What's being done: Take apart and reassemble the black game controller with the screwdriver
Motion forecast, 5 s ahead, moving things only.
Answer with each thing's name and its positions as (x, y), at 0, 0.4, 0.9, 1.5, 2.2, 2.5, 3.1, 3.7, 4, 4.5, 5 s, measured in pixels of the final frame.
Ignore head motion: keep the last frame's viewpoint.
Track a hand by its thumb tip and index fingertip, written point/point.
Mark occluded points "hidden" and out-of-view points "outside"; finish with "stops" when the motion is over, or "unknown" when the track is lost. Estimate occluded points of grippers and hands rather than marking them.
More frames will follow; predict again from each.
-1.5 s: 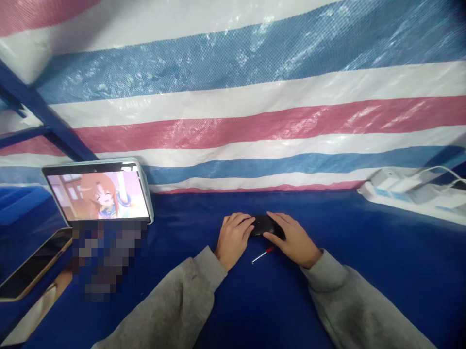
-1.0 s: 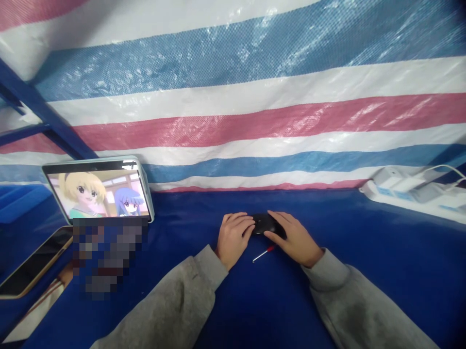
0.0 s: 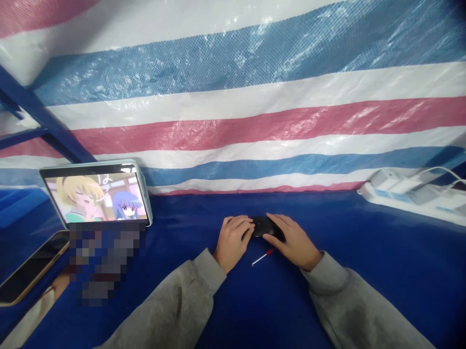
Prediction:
black curved top shell: (263, 225) (262, 225) (264, 225) (265, 230) (263, 214) (260, 212) (264, 210) stops
small green and brown circuit board: hidden hidden hidden hidden (261, 231) (261, 231) (261, 231) (267, 219) (268, 218) (267, 217) (270, 220)
left hand: (252, 227)/(257, 230) (252, 227)/(256, 230) (253, 227)/(258, 224) (262, 241)/(261, 217) (247, 215)/(250, 205) (245, 214)/(244, 204) (255, 233)/(257, 226) (261, 221)/(264, 213) (262, 224)/(265, 211) (259, 224)/(260, 208) (264, 225)/(262, 210)
right hand: (265, 234)/(266, 215) (265, 234)/(265, 215) (265, 234)/(265, 215) (267, 236)/(265, 217) (278, 217)/(275, 202) (277, 220)/(270, 212) (281, 217)/(278, 205) (273, 225)/(272, 209) (276, 224)/(273, 209) (277, 222)/(272, 228) (280, 221)/(285, 236)

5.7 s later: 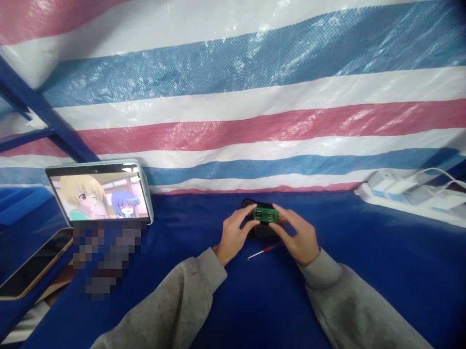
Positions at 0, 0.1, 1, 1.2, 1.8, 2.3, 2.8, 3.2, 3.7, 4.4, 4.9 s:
black curved top shell: (259, 204) (259, 204) (259, 204) (259, 204) (259, 204) (264, 210) (270, 203) (266, 219) (267, 222) (265, 227) (265, 226)
small green and brown circuit board: (266, 215) (265, 215) (267, 220) (267, 222) (262, 229) (262, 228) (262, 228) hidden hidden hidden hidden
left hand: (258, 221)/(256, 207) (258, 221)/(257, 206) (263, 227)/(262, 210) (264, 228)/(264, 216) (255, 230)/(257, 222) (256, 231)/(257, 225) (257, 227)/(257, 214) (261, 229)/(257, 203) (264, 236)/(254, 201) (260, 241)/(256, 204) (261, 241)/(258, 206)
right hand: (274, 223)/(271, 205) (274, 223)/(272, 206) (278, 219)/(282, 238) (279, 218)/(284, 238) (282, 215)/(276, 225) (279, 218)/(273, 214) (284, 211)/(283, 208) (282, 216)/(280, 217) (272, 233)/(271, 210) (270, 235)/(263, 216) (271, 235)/(262, 218)

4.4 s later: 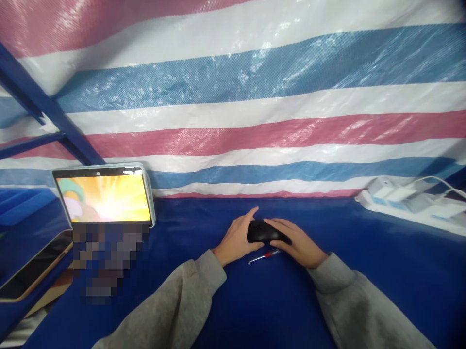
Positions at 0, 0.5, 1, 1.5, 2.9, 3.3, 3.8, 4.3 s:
black plastic base shell: (267, 240) (266, 240) (266, 240) (267, 229) (262, 229) stops
small screwdriver with clear and red handle: (268, 255) (268, 255) (268, 255) (268, 255) (277, 218) stops
left hand: (261, 246)/(258, 209) (262, 246)/(259, 211) (262, 245)/(261, 214) (255, 225)/(256, 212) (255, 225)/(259, 222) (255, 222)/(256, 222) (252, 221)/(255, 219) (251, 220)/(251, 217)
right hand: (272, 240)/(265, 221) (272, 240)/(263, 223) (271, 239)/(262, 223) (274, 231)/(270, 218) (298, 216)/(296, 211) stops

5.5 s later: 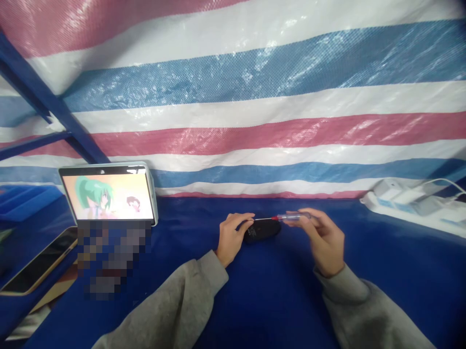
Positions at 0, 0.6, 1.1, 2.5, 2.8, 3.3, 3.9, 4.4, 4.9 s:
black plastic base shell: (263, 231) (263, 231) (262, 230) (268, 231) (270, 232) stops
small screwdriver with clear and red handle: (279, 218) (277, 221) (273, 213) (290, 219) (292, 219) stops
left hand: (252, 219)/(255, 217) (255, 222)/(256, 218) (255, 223)/(256, 219) (267, 240)/(274, 227) (269, 244)/(277, 229) stops
right hand: (302, 218)/(301, 211) (297, 220)/(296, 213) (289, 210)/(291, 193) (298, 216)/(298, 202) (301, 217)/(301, 204) (297, 219)/(299, 206) (299, 219)/(303, 210) (305, 220)/(302, 205) (301, 219)/(305, 205)

